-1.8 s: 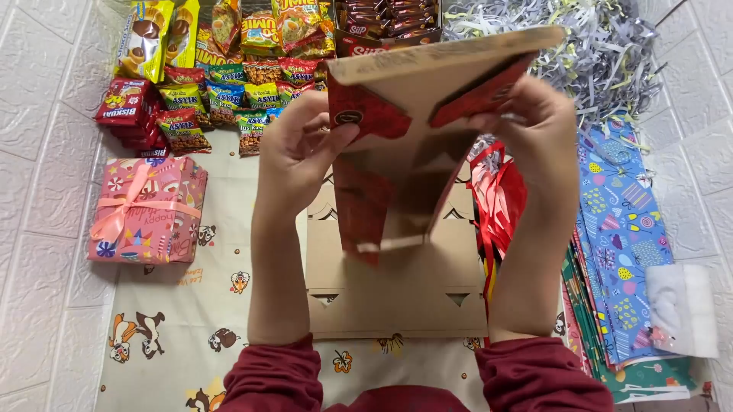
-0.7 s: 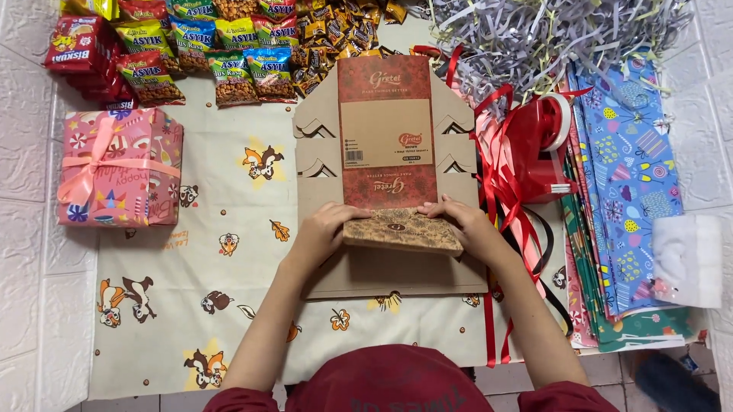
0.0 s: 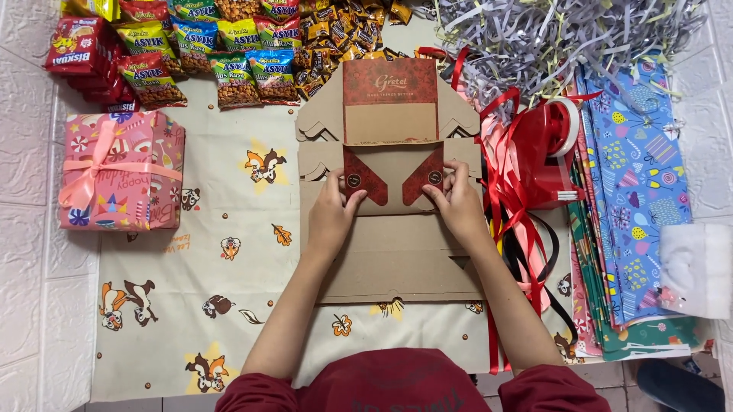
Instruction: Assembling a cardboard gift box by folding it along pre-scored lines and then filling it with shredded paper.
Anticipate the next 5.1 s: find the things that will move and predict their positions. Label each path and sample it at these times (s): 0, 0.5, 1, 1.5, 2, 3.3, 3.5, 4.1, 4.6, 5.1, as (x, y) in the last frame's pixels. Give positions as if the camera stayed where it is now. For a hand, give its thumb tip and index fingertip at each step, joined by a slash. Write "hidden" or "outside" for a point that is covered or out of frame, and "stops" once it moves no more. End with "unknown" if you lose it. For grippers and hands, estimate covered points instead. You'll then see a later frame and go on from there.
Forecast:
left hand: (363, 192)/(345, 174) (366, 193)/(349, 161) (363, 190)/(349, 160) (364, 190)/(349, 160) (364, 192)/(349, 162) (384, 201)/(378, 170) stops
right hand: (428, 186)/(447, 168) (426, 187)/(443, 171) (434, 217)/(442, 212) (432, 212)/(447, 195) (443, 222)/(425, 208) (415, 231)/(394, 210) (418, 220)/(397, 206) (423, 225)/(386, 208) (417, 226)/(395, 216) (444, 224)/(419, 216)

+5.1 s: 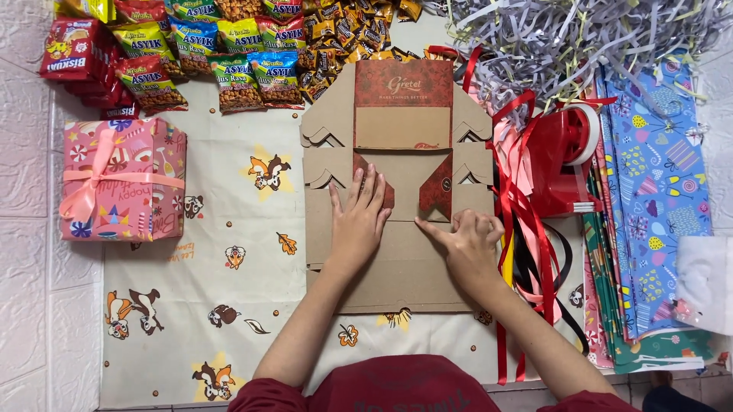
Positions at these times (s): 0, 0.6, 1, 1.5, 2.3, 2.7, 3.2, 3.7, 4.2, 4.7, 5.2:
left hand: (391, 210)/(384, 177) (389, 210)/(383, 177) (384, 208)/(382, 178) (364, 216)/(376, 179) (375, 182)/(376, 170) (375, 175)/(387, 148) (380, 176)/(379, 150) (376, 178)/(381, 149) (371, 183)/(377, 150) (336, 188)/(332, 160) (362, 198)/(354, 202)
right hand: (454, 232)/(427, 224) (483, 237)/(447, 223) (424, 216)/(426, 184) (402, 229)/(378, 225) (425, 192)/(406, 157) (417, 185)/(402, 162) (448, 173)/(418, 159) (465, 179)/(457, 142) (426, 187)/(455, 171) (451, 184)/(480, 143) (474, 189)/(474, 173)

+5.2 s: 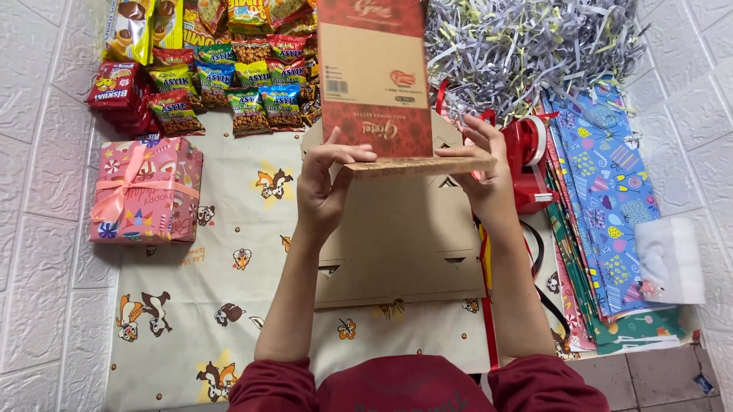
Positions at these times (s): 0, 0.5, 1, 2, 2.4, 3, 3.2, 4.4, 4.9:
red and brown cardboard gift box: (384, 120) (438, 127) (391, 197) (390, 193) (391, 192) (390, 191) (390, 191) (389, 195) (389, 178)
left hand: (356, 163)/(351, 165) (357, 168)/(336, 92) (349, 159)/(322, 142) (347, 161)/(341, 142) (393, 208)/(374, 173) (393, 205)/(381, 175) (379, 200)/(371, 175) (332, 214)/(331, 219) (343, 207)/(339, 213)
right hand: (444, 166)/(442, 151) (532, 117)/(544, 98) (431, 144)/(441, 127) (422, 161)/(423, 138) (413, 204)/(413, 178) (397, 210)/(402, 185) (408, 205)/(405, 187) (380, 296)/(384, 237) (368, 235)/(369, 221)

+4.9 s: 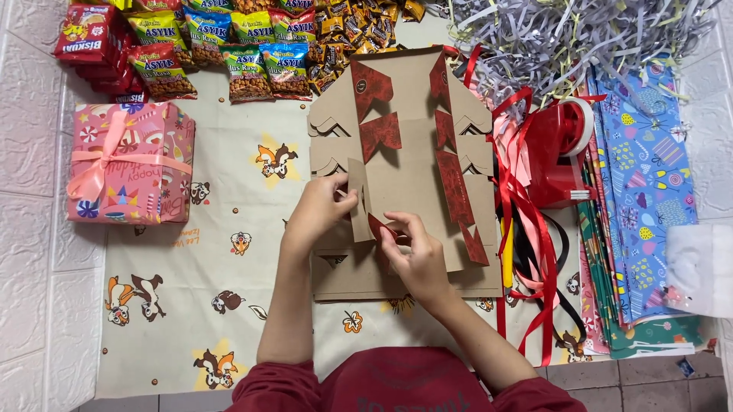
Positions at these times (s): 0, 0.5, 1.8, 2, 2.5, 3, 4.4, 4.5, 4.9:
left hand: (355, 194)/(350, 200) (371, 198)/(366, 203) (386, 192)/(368, 150) (386, 197)/(379, 149) (349, 195)/(350, 149) (388, 206)/(383, 184) (472, 160)/(467, 155) stops
right hand: (384, 232)/(387, 216) (378, 198)/(384, 196) (375, 238)/(387, 222) (387, 231)/(393, 231) (450, 206)/(451, 189) (410, 213)/(436, 165) (506, 222)/(515, 206) (509, 216)/(516, 208) (507, 189)/(516, 195)

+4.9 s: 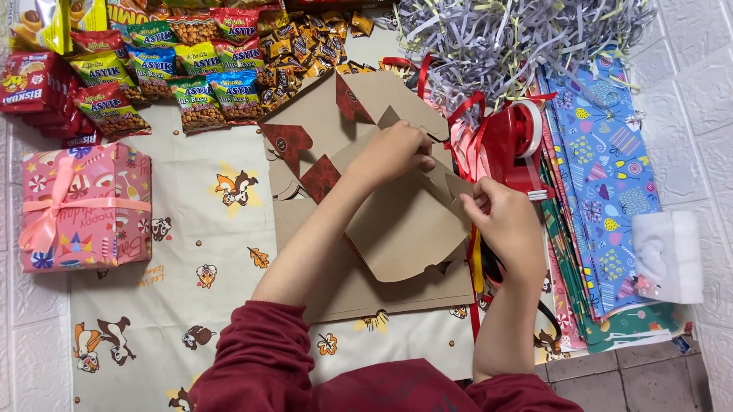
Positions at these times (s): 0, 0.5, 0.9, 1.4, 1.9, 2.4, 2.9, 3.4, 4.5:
red and brown cardboard gift box: (376, 192) (377, 193) (375, 193) (372, 193) (363, 182) (353, 197) (366, 193) (376, 193) (372, 184)
left hand: (429, 166)/(422, 163) (433, 171)/(429, 173) (435, 171)/(433, 174) (435, 165)/(432, 173) (338, 142)/(354, 136) (306, 221)/(280, 198) (344, 234)/(315, 184) (349, 227)/(317, 190) (320, 222)/(323, 220)
right hand: (463, 199)/(472, 204) (448, 190)/(452, 189) (433, 185)/(439, 182) (433, 189)/(443, 166) (449, 178)/(440, 167) (409, 194)/(403, 173) (406, 189)/(407, 156) (387, 159)/(385, 151) (326, 210)/(327, 201)

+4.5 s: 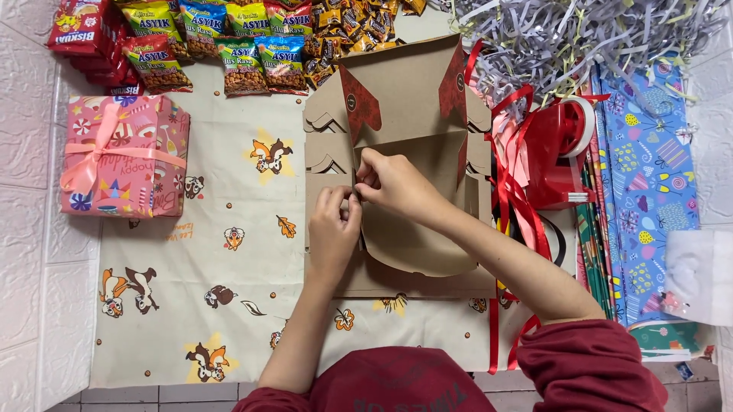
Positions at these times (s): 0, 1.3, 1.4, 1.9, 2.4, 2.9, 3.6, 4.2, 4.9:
left hand: (353, 199)/(356, 197) (350, 199)/(355, 196) (353, 199)/(359, 197) (351, 195)/(359, 196) (342, 194)/(348, 194) (355, 200)/(354, 169) (353, 214)/(352, 162) (363, 198)/(375, 166) (473, 245)/(479, 234)
right hand: (361, 187)/(363, 178) (364, 196)/(369, 197) (361, 184)/(365, 192) (362, 195)/(368, 193) (365, 199)/(369, 205) (369, 195)/(366, 195) (481, 132)/(472, 125) (463, 155)/(466, 141) (463, 173)/(458, 156)

